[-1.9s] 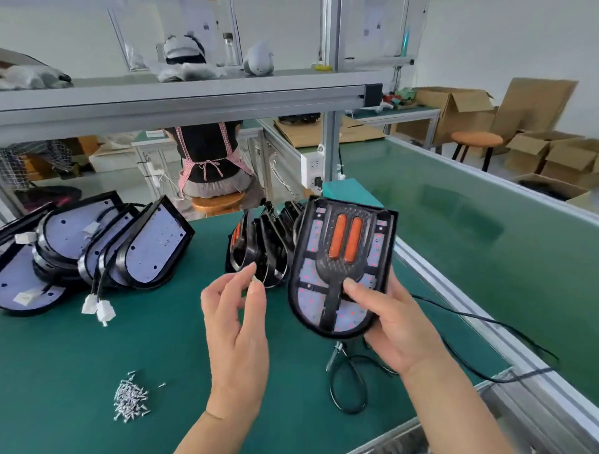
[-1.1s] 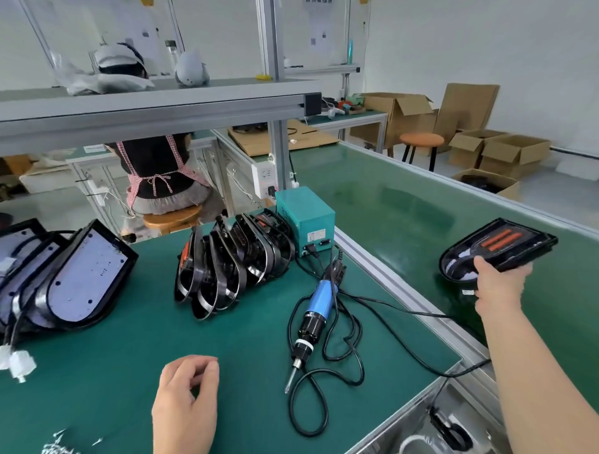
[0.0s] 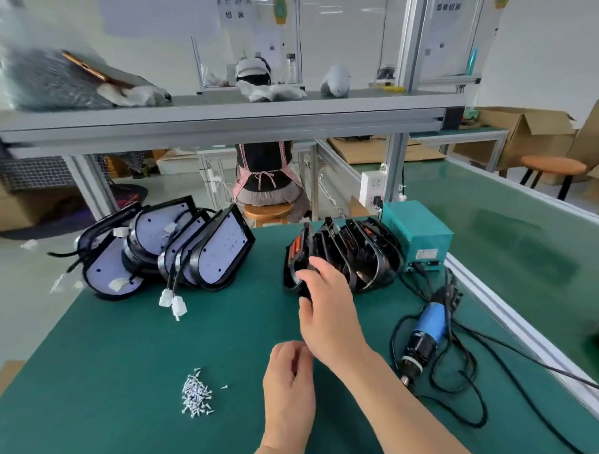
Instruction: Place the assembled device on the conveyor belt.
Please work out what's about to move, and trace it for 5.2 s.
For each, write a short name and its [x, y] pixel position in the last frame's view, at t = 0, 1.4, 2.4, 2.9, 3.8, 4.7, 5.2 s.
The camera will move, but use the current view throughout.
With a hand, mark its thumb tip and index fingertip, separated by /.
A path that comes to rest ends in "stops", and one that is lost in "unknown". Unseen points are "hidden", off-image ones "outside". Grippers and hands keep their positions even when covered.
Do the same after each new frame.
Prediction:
black cover frame with orange strips: [298, 256] [289, 258] [279, 294] [280, 293] [290, 293] [379, 266] [307, 284]
black device base with lavender LED board: [223, 247] [224, 253] [237, 277] [237, 277] [249, 285] [291, 308] [293, 325]
black device base with lavender LED board: [196, 252] [193, 256] [230, 294] stops
black device base with lavender LED board: [180, 246] [185, 242] [195, 283] stops
left hand: [306, 349]/[317, 357] [203, 266]/[188, 246] [171, 243]/[150, 245] [140, 257]/[133, 246] [220, 276]/[211, 282] [256, 315]/[255, 323] [266, 329]/[261, 340]
right hand: [305, 293]/[298, 268] [310, 285]/[296, 285] [292, 355]/[274, 338] [292, 353]/[275, 339] [305, 349]/[289, 345] [377, 319]/[369, 312] [317, 332]/[311, 328]

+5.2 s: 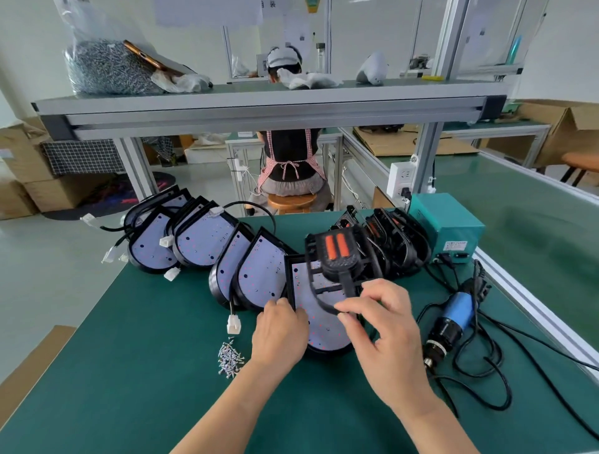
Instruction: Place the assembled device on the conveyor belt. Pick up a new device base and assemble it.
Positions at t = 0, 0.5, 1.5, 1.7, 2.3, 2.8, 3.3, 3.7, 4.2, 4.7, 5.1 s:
black cover frame with orange strips: [339, 264] [318, 294] [318, 314] [320, 325] [320, 332] [322, 340] [321, 343] [324, 348] stops
black device base with lavender LED board: [321, 304] [317, 308] [322, 328] [322, 337] [321, 342] [324, 351] [323, 355] stops
blue and black electric screwdriver: [459, 310] [459, 310] [459, 310] [459, 310] [459, 310] [459, 310] [459, 310] [459, 310] [458, 309] [460, 299] [458, 289]
left hand: [295, 307]/[291, 316] [298, 295]/[299, 320] [296, 325]/[288, 338] [290, 334]/[277, 350] [297, 339]/[293, 293] [299, 346]/[294, 297] [243, 351]/[252, 336] [241, 360]/[247, 363] [245, 343]/[250, 346] [266, 337]/[269, 326] [303, 334]/[314, 333]
right hand: [347, 309]/[342, 305] [338, 334]/[332, 331] [315, 372]/[326, 339] [357, 340]/[346, 348] [350, 345]/[352, 303] [356, 360]/[350, 314] [357, 368]/[350, 321] [363, 349]/[365, 322] [448, 310]/[468, 320] [442, 306]/[467, 307] [450, 264]/[441, 260]

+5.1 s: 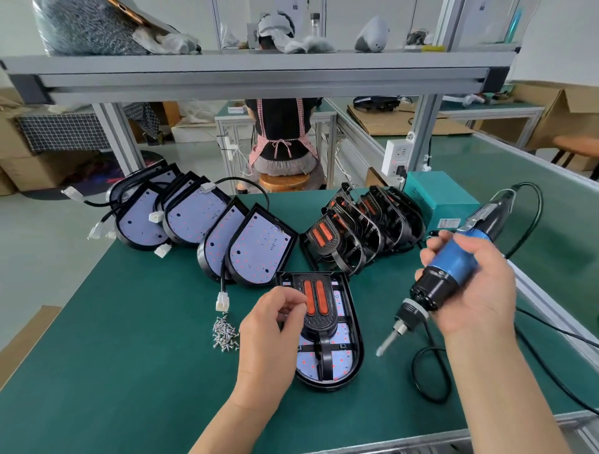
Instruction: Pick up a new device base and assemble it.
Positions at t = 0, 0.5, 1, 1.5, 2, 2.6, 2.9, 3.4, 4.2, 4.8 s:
blue and black electric screwdriver: [454, 262] [437, 247] [443, 250] [442, 251] [441, 230] [398, 200] [389, 202] [380, 201] [382, 188] [439, 245]
small silver screw: [306, 303] [322, 310] [326, 305] [327, 306] [331, 297] [338, 280] [338, 281] [339, 282] hidden hidden
left hand: [299, 307]/[310, 306] [316, 314]/[322, 307] [322, 310]/[324, 302] [323, 311]/[328, 304] [329, 308]/[329, 277] [331, 304]/[303, 264] [331, 305]/[304, 265] [332, 305]/[304, 264] [334, 311]/[304, 267] [230, 315]/[235, 323]
right hand: [447, 237]/[438, 234] [434, 206]/[431, 209] [432, 209]/[443, 217] [429, 211]/[439, 217] [439, 194]/[443, 205] [380, 180]/[394, 186] [369, 183]/[383, 188] [358, 192]/[368, 192] [351, 180]/[361, 175] [418, 219]/[430, 219]

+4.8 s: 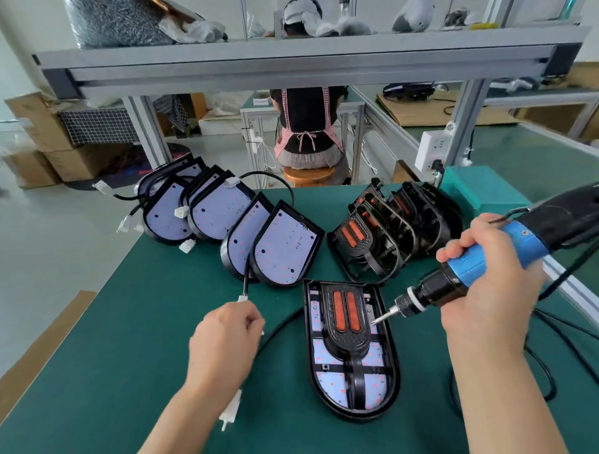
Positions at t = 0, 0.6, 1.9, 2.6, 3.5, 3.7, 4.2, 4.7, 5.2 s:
black cover frame with orange strips: [349, 336] [349, 336] [349, 336] [347, 337] [351, 338] [352, 338] [352, 338] [361, 341] [361, 341]
black device base with lavender LED board: [351, 348] [351, 348] [351, 348] [350, 348] [353, 350] [353, 350] [355, 351] [363, 353] [363, 353]
blue and black electric screwdriver: [491, 256] [484, 267] [510, 261] [509, 258] [442, 260] [430, 257] [462, 246] [479, 297] [471, 304]
small silver screw: hidden hidden [351, 314] [379, 341] [379, 366] [379, 367] [378, 369] hidden hidden
left hand: [252, 317]/[257, 326] [251, 320]/[258, 326] [351, 321]/[358, 320] [333, 309]/[309, 277] [357, 323]/[307, 272] [357, 322]/[308, 271] [357, 323]/[307, 271] [293, 305]/[289, 312] [251, 358]/[254, 358]
right hand: [466, 224]/[480, 225] [461, 235]/[478, 234] [494, 223]/[506, 227] [479, 228]/[496, 232] [403, 248]/[415, 253] [391, 253]/[402, 257] [414, 239]/[428, 225] [469, 264]/[466, 267] [461, 270]/[454, 273]

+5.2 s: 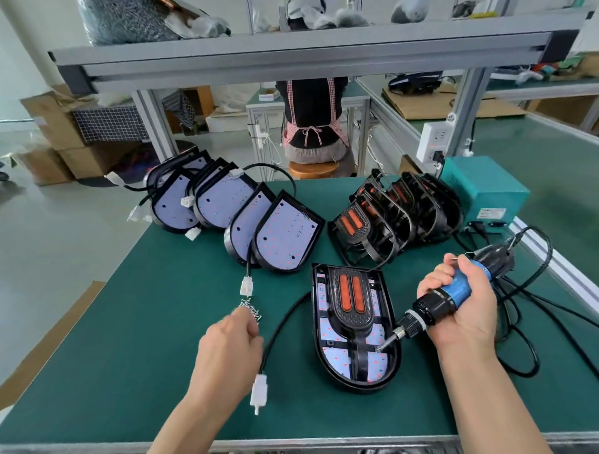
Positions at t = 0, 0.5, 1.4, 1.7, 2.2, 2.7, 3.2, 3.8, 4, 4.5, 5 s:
blue and black electric screwdriver: [462, 286] [462, 285] [464, 254] [468, 243] [469, 243] [463, 245] [440, 239] [402, 236] [388, 234] [384, 238] [455, 235]
small silver screw: hidden hidden [322, 314] [331, 305] [335, 306] [335, 307] [336, 331] [332, 340] [333, 343] [333, 344] hidden
left hand: [252, 335]/[255, 335] [240, 318]/[246, 326] [316, 317]/[320, 314] [330, 312]/[333, 305] [335, 318]/[334, 309] [331, 313]/[338, 312] [321, 284]/[297, 270] [340, 285]/[318, 297] [341, 288]/[319, 300] [344, 289]/[318, 300] [332, 277]/[314, 302]
right hand: [454, 254]/[447, 257] [453, 255]/[446, 257] [452, 220]/[456, 229] [455, 206]/[462, 218] [454, 206]/[463, 216] [445, 212]/[454, 224] [411, 214]/[427, 217] [367, 221]/[381, 221] [349, 222]/[365, 222] [345, 236]/[356, 231] [423, 209]/[429, 201]

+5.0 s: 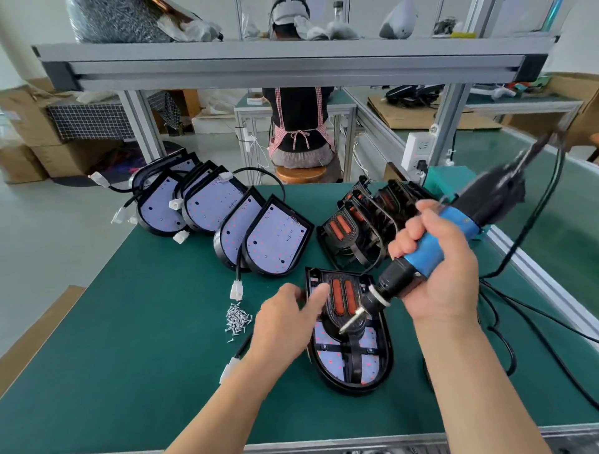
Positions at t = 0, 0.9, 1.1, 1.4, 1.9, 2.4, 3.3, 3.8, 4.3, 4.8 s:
blue and black electric screwdriver: [440, 241] [443, 283] [447, 268] [452, 246] [453, 244] [448, 247] [395, 195] [375, 193] [361, 194] [372, 200]
small silver screw: hidden hidden [288, 318] [328, 311] [330, 312] [331, 313] [319, 279] [317, 282] stops
left hand: [322, 281]/[304, 306] [224, 334]/[231, 339] [285, 323]/[284, 311] [333, 322]/[332, 300] [336, 321]/[335, 298] [326, 318]/[336, 299] [347, 300]/[320, 292] [343, 301]/[323, 288] [344, 303]/[319, 279] [346, 302]/[319, 280]
right hand: [411, 216]/[416, 208] [437, 253]/[432, 256] [441, 234]/[438, 240] [443, 210]/[445, 219] [439, 210]/[445, 220] [433, 215]/[441, 225] [371, 179]/[382, 180] [348, 180]/[361, 180] [334, 184]/[345, 186] [345, 195]/[356, 194]

